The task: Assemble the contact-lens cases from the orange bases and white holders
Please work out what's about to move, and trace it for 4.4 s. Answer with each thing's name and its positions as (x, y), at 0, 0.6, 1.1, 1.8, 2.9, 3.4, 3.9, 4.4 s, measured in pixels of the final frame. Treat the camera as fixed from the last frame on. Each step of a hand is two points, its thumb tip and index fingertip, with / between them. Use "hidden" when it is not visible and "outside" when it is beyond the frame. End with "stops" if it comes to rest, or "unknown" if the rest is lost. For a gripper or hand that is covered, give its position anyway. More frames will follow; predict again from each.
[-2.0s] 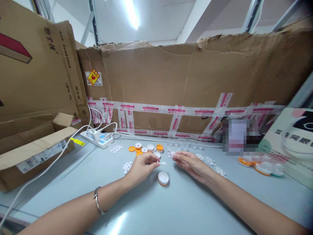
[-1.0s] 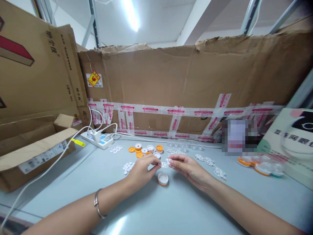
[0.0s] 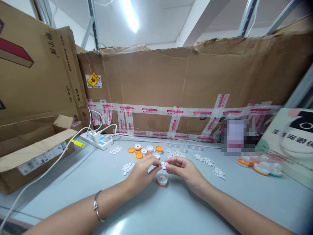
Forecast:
white lens holder stem: (163, 166) (163, 166) (163, 166) (163, 167) (164, 169) (168, 170) (168, 164) (166, 167)
left hand: (160, 166)/(162, 169) (161, 167)/(162, 170) (160, 168)/(162, 169) (160, 168)/(163, 171) (161, 169)/(163, 172) (162, 173)/(166, 175) (162, 172)/(163, 169) (164, 188)/(162, 179)
right hand: (166, 166)/(165, 163) (167, 164)/(165, 161) (165, 166)/(165, 163) (166, 168)/(166, 164) (165, 173)/(166, 169) (165, 175)/(170, 169) (167, 167)/(170, 163) (166, 168)/(165, 164)

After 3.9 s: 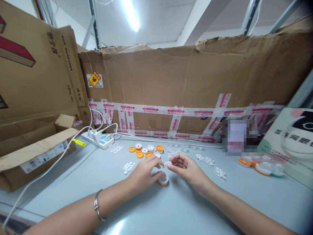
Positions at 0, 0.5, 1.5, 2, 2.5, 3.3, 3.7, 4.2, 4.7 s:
orange base with white rim: (163, 180) (163, 178) (162, 178) (164, 176) (163, 176) (161, 170) stops
white lens holder stem: (168, 164) (167, 166) (161, 176) (164, 173) (164, 174) (162, 168) (165, 163) stops
white lens basket: (169, 163) (168, 166) (166, 171) (165, 173) (164, 174) (163, 168) (166, 162) stops
clear plastic cup: hidden hidden hidden (189, 149) (188, 148) (204, 133) (169, 150) (166, 159) (166, 162)
left hand: (162, 171)/(164, 168) (165, 187)/(162, 178) (165, 185)/(165, 177) (165, 184)/(166, 176) (166, 184)/(166, 175) (164, 178)/(161, 162) (167, 172)/(167, 165) stops
right hand: (167, 166)/(170, 162) (167, 167)/(165, 164) (162, 175)/(165, 181) (186, 144)/(186, 144) (182, 148)/(184, 148) (211, 129)/(218, 128) (175, 152)/(173, 145) (168, 162)/(165, 155) (167, 164)/(166, 159)

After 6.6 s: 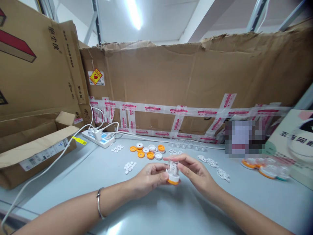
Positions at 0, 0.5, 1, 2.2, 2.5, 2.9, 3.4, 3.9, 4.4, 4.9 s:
orange base with white rim: (173, 180) (169, 172) (168, 173) (175, 167) (173, 166) (168, 169) (167, 174) (166, 174) (167, 171) (169, 172)
white lens holder stem: (173, 170) (170, 163) (170, 165) (177, 161) (176, 160) (171, 165) (172, 171) (172, 170) (172, 165) (171, 162)
white lens basket: (174, 168) (171, 162) (170, 164) (178, 161) (177, 159) (171, 164) (173, 170) (173, 169) (172, 164) (171, 162)
clear plastic cup: (173, 168) (171, 162) (171, 164) (178, 160) (177, 159) (172, 163) (174, 170) (173, 169) (173, 164) (171, 161)
left hand: (170, 175)/(176, 173) (174, 180)/(168, 168) (175, 181)/(171, 170) (173, 180)/(164, 163) (173, 178)/(166, 165) (173, 174)/(168, 167) (174, 181)/(178, 173) (171, 180)/(174, 179) (174, 178)/(168, 170) (168, 167)/(176, 169)
right hand: (178, 166)/(169, 162) (174, 173)/(169, 156) (173, 176)/(168, 158) (177, 158)/(176, 154) (177, 159)/(177, 154) (172, 166)/(167, 156) (176, 172)/(168, 166) (171, 173)/(172, 170) (179, 154)/(169, 160) (176, 158)/(167, 156)

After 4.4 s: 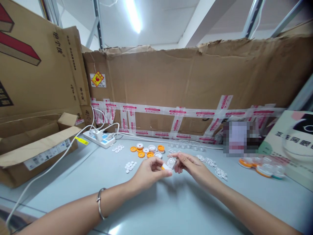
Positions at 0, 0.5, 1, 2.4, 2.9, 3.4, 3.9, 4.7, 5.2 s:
orange base with white rim: (167, 169) (169, 169) (165, 171) (166, 167) (196, 170) (229, 173) (263, 177) stops
clear plastic cup: (172, 162) (170, 159) (172, 166) (174, 162) (203, 165) (235, 167) (266, 170) stops
left hand: (173, 175)/(167, 168) (167, 164)/(174, 166) (176, 177)/(173, 171) (173, 181)/(164, 165) (170, 179)/(170, 170) (169, 181)/(170, 172) (145, 155)/(147, 153) (137, 151)/(139, 152) (164, 174)/(164, 173)
right hand: (178, 152)/(168, 159) (175, 156)/(166, 154) (170, 161)/(170, 163) (171, 164)/(168, 158) unknown

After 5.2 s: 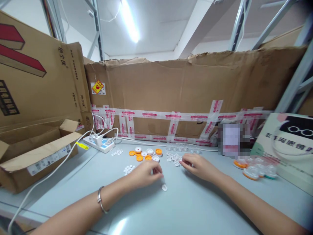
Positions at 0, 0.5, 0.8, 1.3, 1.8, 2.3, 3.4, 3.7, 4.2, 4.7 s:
orange round base: (140, 158) (142, 158) (161, 171) (166, 186) (164, 179) (161, 171) (158, 171) stops
small white gear: hidden hidden hidden hidden hidden (120, 159) (156, 167) (156, 169) (157, 171) (158, 172)
left hand: (160, 175)/(160, 175) (139, 159)/(140, 162) (157, 172)/(158, 177) (163, 187)/(164, 191) (122, 156)/(124, 157) (117, 165)/(120, 166) (156, 170)/(159, 171) (155, 169)/(159, 171) (156, 170)/(159, 175) (155, 168)/(157, 168)
right hand: (181, 162)/(186, 168) (180, 163)/(186, 170) (179, 163)/(185, 170) (173, 172)/(177, 177) (163, 185)/(162, 178) (161, 174)/(159, 170) (158, 175)/(156, 169) stops

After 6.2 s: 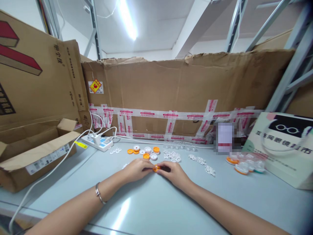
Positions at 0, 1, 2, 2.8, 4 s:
small white gear: hidden hidden (132, 160) (154, 167) (154, 169)
left hand: (153, 171)/(159, 170) (151, 171)/(157, 171) (129, 162)/(132, 165) (152, 165)/(154, 169) (132, 166)/(134, 166)

